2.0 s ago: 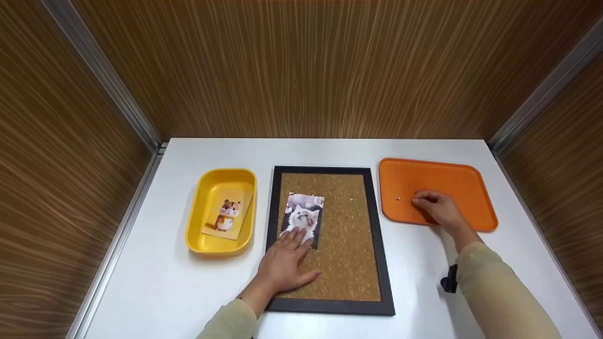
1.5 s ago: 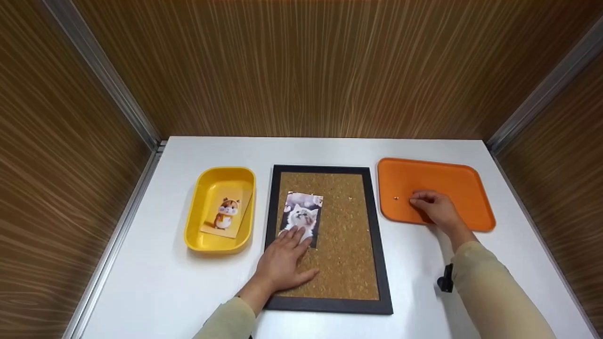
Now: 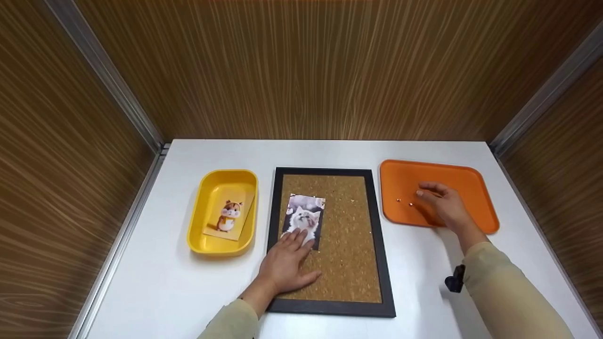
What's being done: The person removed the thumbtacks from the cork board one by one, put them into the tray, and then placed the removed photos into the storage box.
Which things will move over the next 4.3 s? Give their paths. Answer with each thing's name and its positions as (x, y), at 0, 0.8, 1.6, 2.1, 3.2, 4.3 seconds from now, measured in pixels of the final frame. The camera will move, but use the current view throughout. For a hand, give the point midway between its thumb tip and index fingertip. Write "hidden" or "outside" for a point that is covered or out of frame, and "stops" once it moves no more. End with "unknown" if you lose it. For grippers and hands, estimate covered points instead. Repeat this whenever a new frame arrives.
right hand: (423, 186) (398, 170) (362, 176) (348, 182) (335, 194) (333, 197)

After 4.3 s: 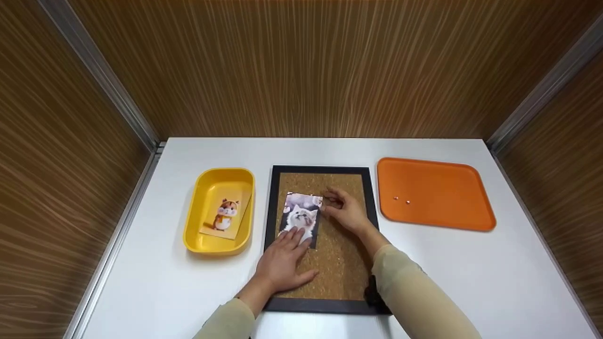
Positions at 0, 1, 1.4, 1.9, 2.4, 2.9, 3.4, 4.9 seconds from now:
right hand: (330, 195) (328, 197) (327, 198) (327, 199) (324, 201) (324, 206) (323, 212) (324, 217)

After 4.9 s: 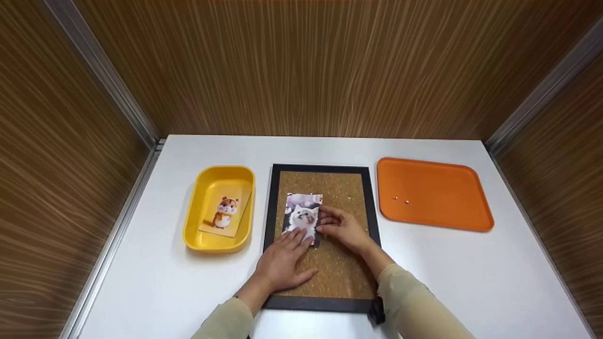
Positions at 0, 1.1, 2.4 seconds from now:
left hand: (319, 251) (266, 209) unknown

